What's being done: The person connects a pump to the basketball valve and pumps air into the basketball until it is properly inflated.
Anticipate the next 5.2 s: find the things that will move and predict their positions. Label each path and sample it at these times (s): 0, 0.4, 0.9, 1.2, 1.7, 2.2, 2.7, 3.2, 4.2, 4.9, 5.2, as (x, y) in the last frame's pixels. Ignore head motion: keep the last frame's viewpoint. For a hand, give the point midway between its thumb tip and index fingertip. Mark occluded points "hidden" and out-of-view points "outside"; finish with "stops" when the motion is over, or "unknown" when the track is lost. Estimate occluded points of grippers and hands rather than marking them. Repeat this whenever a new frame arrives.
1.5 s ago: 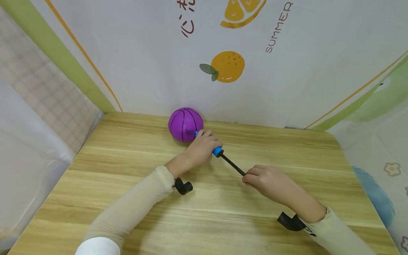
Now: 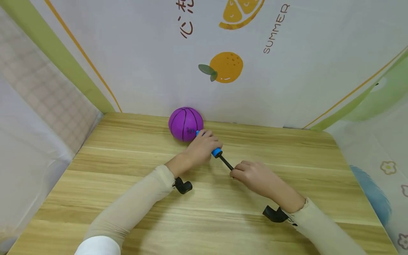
right hand: (230, 179) (236, 187) (225, 172) (222, 167) (234, 180) (237, 178) (225, 168) (228, 172) (230, 170) (230, 174) (240, 182)

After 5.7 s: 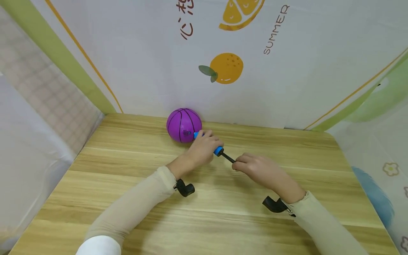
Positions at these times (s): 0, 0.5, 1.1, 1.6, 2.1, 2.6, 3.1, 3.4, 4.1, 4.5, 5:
right hand: (234, 171) (222, 164) (245, 180) (230, 168) (226, 164) (244, 178) (230, 167) (223, 164) (240, 182) (230, 173) (221, 165)

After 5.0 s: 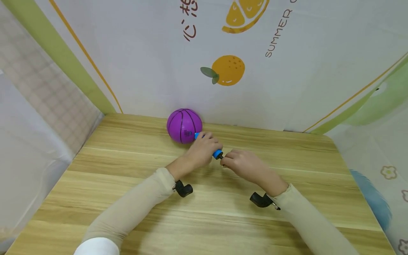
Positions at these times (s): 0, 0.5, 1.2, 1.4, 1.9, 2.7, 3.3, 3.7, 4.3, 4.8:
small purple basketball: (184, 126) (183, 125) (184, 126) (184, 125) (182, 125) (182, 125) (182, 127) (179, 134) (187, 139) (186, 140)
left hand: (211, 152) (209, 149) (212, 151) (212, 150) (208, 148) (211, 148) (213, 149) (215, 145) (194, 136) (192, 138)
right hand: (222, 167) (240, 184) (223, 166) (221, 164) (235, 179) (231, 168) (226, 160) (236, 160) (237, 158) (223, 154)

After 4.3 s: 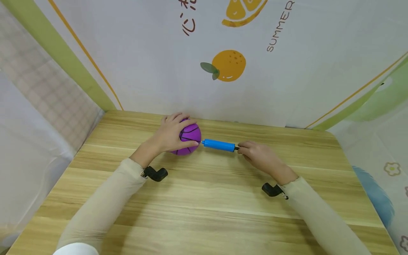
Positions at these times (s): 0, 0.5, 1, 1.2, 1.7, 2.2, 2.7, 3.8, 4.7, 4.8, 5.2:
right hand: (237, 155) (224, 151) (200, 144) (196, 145) (199, 146) (202, 147) (203, 148) stops

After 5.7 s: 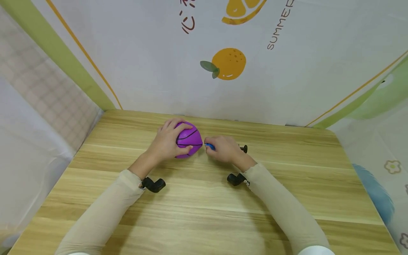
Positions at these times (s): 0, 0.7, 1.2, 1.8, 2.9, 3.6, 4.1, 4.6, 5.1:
blue hand pump with black plunger: (218, 147) (219, 148) (220, 148) (220, 149) (251, 145) (259, 146) (257, 148) stops
right hand: (206, 149) (207, 149) (205, 149) (208, 150) (234, 143) (248, 146) (247, 149) stops

